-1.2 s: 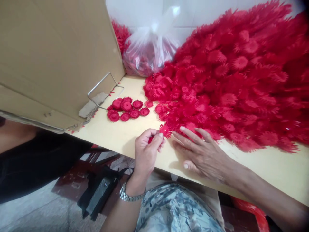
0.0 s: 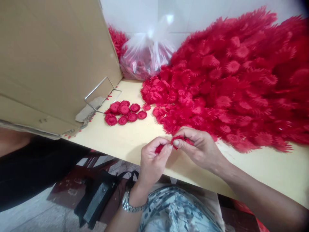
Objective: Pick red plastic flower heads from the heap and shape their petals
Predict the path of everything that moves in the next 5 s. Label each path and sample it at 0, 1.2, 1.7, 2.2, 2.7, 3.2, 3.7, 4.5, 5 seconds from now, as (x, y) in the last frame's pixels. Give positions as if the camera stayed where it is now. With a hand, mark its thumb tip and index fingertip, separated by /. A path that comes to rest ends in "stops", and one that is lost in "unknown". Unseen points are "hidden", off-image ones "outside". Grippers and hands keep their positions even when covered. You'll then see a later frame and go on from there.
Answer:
stack of red plastic flower heads: (172, 142) (173, 145) (177, 149) (174, 147) (172, 145) (174, 146) (173, 146) stops
left hand: (169, 144)/(170, 149) (169, 143)/(173, 147) (177, 149)/(180, 152) (172, 147)/(176, 153) (170, 147)/(174, 148) (173, 148)/(177, 150) (173, 150)/(177, 153) (168, 149)/(168, 151) (169, 144)/(170, 148)
right hand: (173, 140)/(176, 148) (173, 143)/(186, 154) (174, 151)/(186, 158) (184, 145)/(191, 155) (176, 147)/(176, 153) (179, 148)/(179, 154) (178, 148)/(178, 152) (179, 149)/(181, 152) (174, 151)/(175, 148)

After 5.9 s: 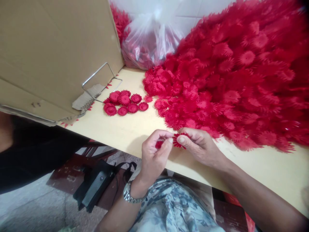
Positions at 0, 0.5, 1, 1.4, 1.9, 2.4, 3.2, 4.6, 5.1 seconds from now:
stack of red plastic flower heads: (177, 140) (179, 143) (176, 141) (173, 140) (174, 141) (174, 139) (174, 142) (154, 106) (161, 139)
left hand: (172, 139)/(174, 138) (182, 144)/(184, 147) (175, 143)/(176, 147) (172, 141)/(173, 144) (170, 144)/(173, 147) (167, 142)/(169, 146) (174, 145)/(174, 148) (161, 105)/(161, 99) (169, 131)/(167, 135)
right hand: (177, 138)/(185, 148) (177, 143)/(186, 151) (180, 144)/(184, 151) (179, 144)/(179, 145) (182, 144)/(181, 147) (182, 145)/(183, 147) (175, 148)/(182, 153) (196, 105)/(193, 111) (183, 135)/(180, 140)

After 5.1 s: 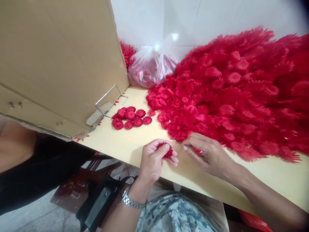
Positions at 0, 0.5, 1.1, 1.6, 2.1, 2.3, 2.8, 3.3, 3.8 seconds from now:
stack of red plastic flower heads: (166, 151) (171, 151) (165, 152) (170, 151) (168, 152) (169, 155) (168, 153) (168, 158) (166, 150)
right hand: (186, 147)/(184, 151) (177, 139)/(177, 145) (185, 118)/(181, 114) (176, 138)/(175, 144) (187, 116)/(183, 111) (172, 143)/(172, 141) (194, 112)/(190, 115) (169, 150)/(172, 152) (196, 110)/(191, 108)

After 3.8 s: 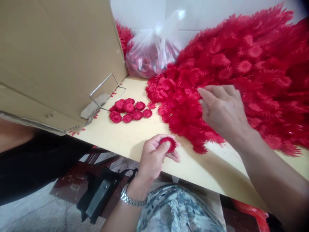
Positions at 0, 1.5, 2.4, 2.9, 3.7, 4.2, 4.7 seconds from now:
stack of red plastic flower heads: (168, 144) (175, 144) (171, 152) (168, 144) (169, 155) (168, 146) (171, 153)
left hand: (175, 141)/(175, 141) (175, 138)/(174, 148) (172, 139)/(174, 153) (172, 143)/(174, 144) (171, 140)/(172, 153) (174, 142)/(174, 146) (171, 138)/(173, 150)
right hand: (201, 102)/(195, 100) (178, 131)/(179, 138) (172, 149)/(177, 150) (176, 142)/(175, 146) (171, 147)/(173, 150) (203, 102)/(198, 100) (170, 147)/(174, 149)

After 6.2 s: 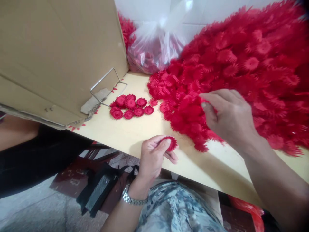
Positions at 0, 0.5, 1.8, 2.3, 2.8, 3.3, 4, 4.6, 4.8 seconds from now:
stack of red plastic flower heads: (169, 144) (170, 148) (172, 143) (172, 143) (173, 142) (172, 141) (165, 141) (175, 143) (177, 146)
left hand: (173, 138)/(173, 141) (171, 135)/(174, 149) (172, 136)/(176, 146) (174, 137)/(171, 148) (171, 137)/(176, 149) (169, 142)/(174, 149) (169, 134)/(166, 145) (173, 138)/(177, 151) (177, 143)/(179, 153)
right hand: (203, 105)/(196, 102) (173, 143)/(176, 146) (174, 140)/(176, 143) (181, 134)/(179, 139) (176, 139)/(180, 147) (189, 124)/(189, 132) (187, 125)/(182, 125) (177, 140)/(180, 146) (178, 142)/(180, 146)

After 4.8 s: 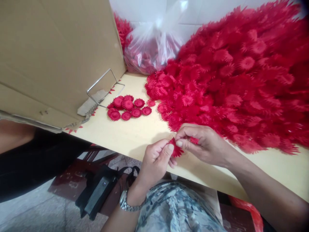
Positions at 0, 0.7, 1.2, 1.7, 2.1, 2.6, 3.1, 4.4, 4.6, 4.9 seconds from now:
stack of red plastic flower heads: (175, 148) (173, 145) (171, 145) (174, 140) (169, 140) (170, 139) (167, 144) stops
left hand: (174, 144)/(177, 155) (174, 143)/(177, 151) (171, 142)/(169, 157) (168, 141)/(174, 154) (166, 138)/(171, 147) (171, 138)/(174, 138) (168, 135)/(165, 149) (170, 139)/(172, 140) (171, 138)/(172, 139) (167, 135)/(170, 142)
right hand: (175, 143)/(178, 148) (176, 143)/(172, 135) (173, 148)/(175, 145) (181, 133)/(183, 138) (205, 98)/(202, 101) (173, 135)/(173, 141) (174, 137)/(173, 142) (174, 135)/(175, 143) (175, 134)/(176, 142) (174, 137)/(176, 146)

